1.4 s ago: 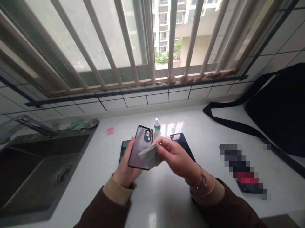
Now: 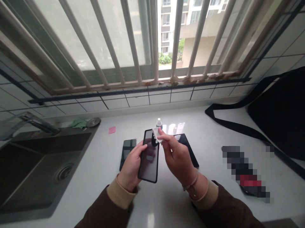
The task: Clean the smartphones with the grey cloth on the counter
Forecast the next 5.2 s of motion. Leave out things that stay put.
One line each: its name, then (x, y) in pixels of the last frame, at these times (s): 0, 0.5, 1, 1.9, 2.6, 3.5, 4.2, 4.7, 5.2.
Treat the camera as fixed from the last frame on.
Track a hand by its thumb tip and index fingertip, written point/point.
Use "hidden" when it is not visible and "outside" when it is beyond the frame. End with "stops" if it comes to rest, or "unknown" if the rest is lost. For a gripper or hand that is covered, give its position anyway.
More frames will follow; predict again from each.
translucent phone case with black rim: (149, 156) (136, 148) (135, 150) (141, 154) (141, 153) (140, 146) (134, 145) (132, 144) (139, 143)
grey cleaning cloth: (157, 135) (148, 148) (158, 142) (149, 165) (145, 170) (150, 156) (152, 154) (150, 153) (156, 154)
left hand: (149, 145)/(151, 137) (124, 138)/(138, 133) (123, 137)/(138, 134) (136, 139)/(150, 142) (134, 138)/(150, 143) (137, 138)/(139, 133) (131, 136)/(131, 139) (139, 139)/(126, 140) (143, 142)/(135, 140)
right hand: (163, 144)/(156, 138) (151, 150)/(147, 151) (162, 142)/(160, 142) (152, 162)/(148, 167) (150, 172)/(146, 175) (151, 153)/(147, 154) (151, 149)/(152, 150) stops

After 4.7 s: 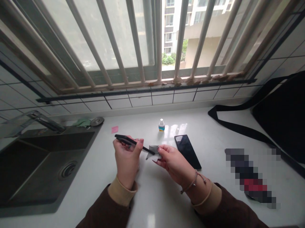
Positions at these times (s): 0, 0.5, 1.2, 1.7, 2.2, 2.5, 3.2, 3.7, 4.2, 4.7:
translucent phone case with black rim: (135, 144) (142, 143) (145, 149) (147, 151) (149, 152) (150, 153) (155, 168) (147, 152) (152, 160) (143, 155)
grey cleaning cloth: (153, 153) (158, 154) (158, 160) (158, 150) (160, 147) (162, 145) (157, 138) (145, 158) (171, 134) (143, 161)
left hand: (142, 139)/(129, 139) (146, 142)/(138, 140) (138, 141)/(150, 139) unknown
right hand: (154, 148)/(155, 149) (156, 148)/(156, 150) (155, 153)/(155, 158) (159, 147)/(154, 148) (162, 144)/(156, 142) (164, 141)/(159, 141) (164, 148)/(153, 142) (151, 165)/(141, 168) (172, 135)/(169, 131) (152, 166)/(140, 165)

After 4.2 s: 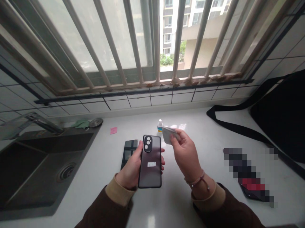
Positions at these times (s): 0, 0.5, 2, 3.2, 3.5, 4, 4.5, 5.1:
translucent phone case with black rim: (151, 161) (142, 156) (144, 157) (155, 152) stops
grey cleaning cloth: (169, 135) (141, 162) (149, 147) (159, 151) (159, 152) (168, 141) (173, 138) (174, 134)
left hand: (144, 141)/(164, 150) (133, 139)/(150, 143) (137, 139)/(146, 138) (157, 153)/(151, 141) (158, 162)/(153, 144) (161, 161)/(156, 142) (166, 166)/(167, 159) (166, 164)/(167, 159)
right hand: (170, 135)/(167, 131) (151, 167)/(138, 166) (151, 155)/(147, 144) (162, 149)/(161, 151) (163, 149)/(161, 151) (172, 140)/(171, 143) (176, 136)/(175, 138) (178, 133)/(176, 135)

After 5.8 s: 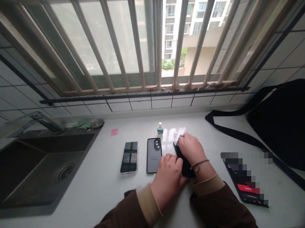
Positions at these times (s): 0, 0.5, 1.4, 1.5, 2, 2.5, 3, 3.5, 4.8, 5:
grey cleaning cloth: (180, 139) (177, 138) (171, 139) (173, 137) (154, 142) (142, 166) (172, 131) (147, 157) (172, 137) (169, 135)
grey smartphone with barcode sticker: (185, 163) (184, 162) (160, 158) (158, 158) (157, 162) (143, 149) (153, 155) (145, 149) (151, 153) (154, 158)
left hand: (187, 181)/(182, 168) (183, 179)/(184, 157) (158, 153)/(169, 153) (154, 146)/(168, 155) (151, 144)/(162, 141) (136, 139)/(151, 141) (149, 142)/(164, 148) (139, 141)/(152, 141) (145, 142)/(158, 144) (150, 144)/(162, 148)
right hand: (183, 141)/(182, 143) (180, 137)/(177, 138) (173, 133)/(171, 135) (175, 131)/(174, 132) (159, 152)/(148, 144) (151, 172)/(136, 173) (174, 135)/(170, 129) (153, 162)/(143, 164) (178, 132)/(171, 130) (172, 136)/(167, 133)

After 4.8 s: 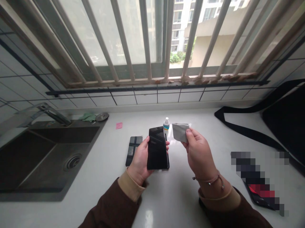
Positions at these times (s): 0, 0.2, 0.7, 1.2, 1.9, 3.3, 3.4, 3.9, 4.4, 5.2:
grey cleaning cloth: (180, 132) (177, 131) (157, 148) (155, 156) (180, 133) (150, 162) (150, 163) (151, 157) (175, 135) (158, 139)
grey smartphone with barcode sticker: (157, 148) (161, 154) (140, 142) (134, 143) (156, 151) (149, 141) (146, 140) (141, 140) (147, 146) (160, 163)
left hand: (151, 136)/(165, 140) (157, 139)/(169, 144) (127, 136)/(140, 131) (131, 139)/(130, 132) (147, 135)/(165, 137) (149, 135)/(155, 139) (146, 135)/(151, 140) (133, 131)/(142, 134) (133, 131)/(154, 134) (153, 138)/(165, 137)
right hand: (187, 128)/(180, 126) (181, 132)/(175, 128) (161, 145)/(153, 144) (153, 154)/(148, 157) (184, 132)/(177, 130) (157, 166)/(150, 169) (156, 167)/(150, 171) (155, 162)/(148, 165) (180, 136)/(173, 132) (162, 150)/(151, 142)

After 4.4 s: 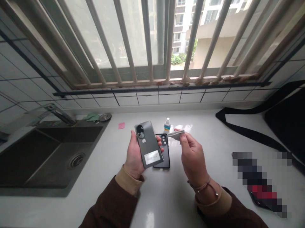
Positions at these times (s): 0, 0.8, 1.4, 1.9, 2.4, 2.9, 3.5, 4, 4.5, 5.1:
grey cleaning cloth: (175, 135) (159, 138) (150, 164) (151, 154) (163, 136) (160, 141) (149, 160) (155, 152) (164, 139) (163, 140)
grey smartphone with barcode sticker: (149, 144) (161, 161) (151, 145) (151, 145) (158, 156) (155, 151) (148, 145) (145, 144) (154, 149) (156, 151)
left hand: (135, 131)/(155, 133) (154, 137)/(167, 136) (142, 131)/(155, 128) (143, 132)/(158, 132) (154, 136)/(166, 134) (149, 134)/(158, 130) (139, 133)/(155, 136) (136, 132)/(151, 131) (143, 133)/(152, 126) (146, 135)/(155, 127)
right hand: (181, 136)/(174, 131) (163, 149)/(153, 141) (155, 173)/(146, 174) (157, 159)/(148, 153) (166, 146)/(161, 133) (160, 152)/(156, 142) (148, 179)/(143, 171) (158, 161)/(154, 161) (170, 145)/(165, 142) (170, 147)/(163, 142)

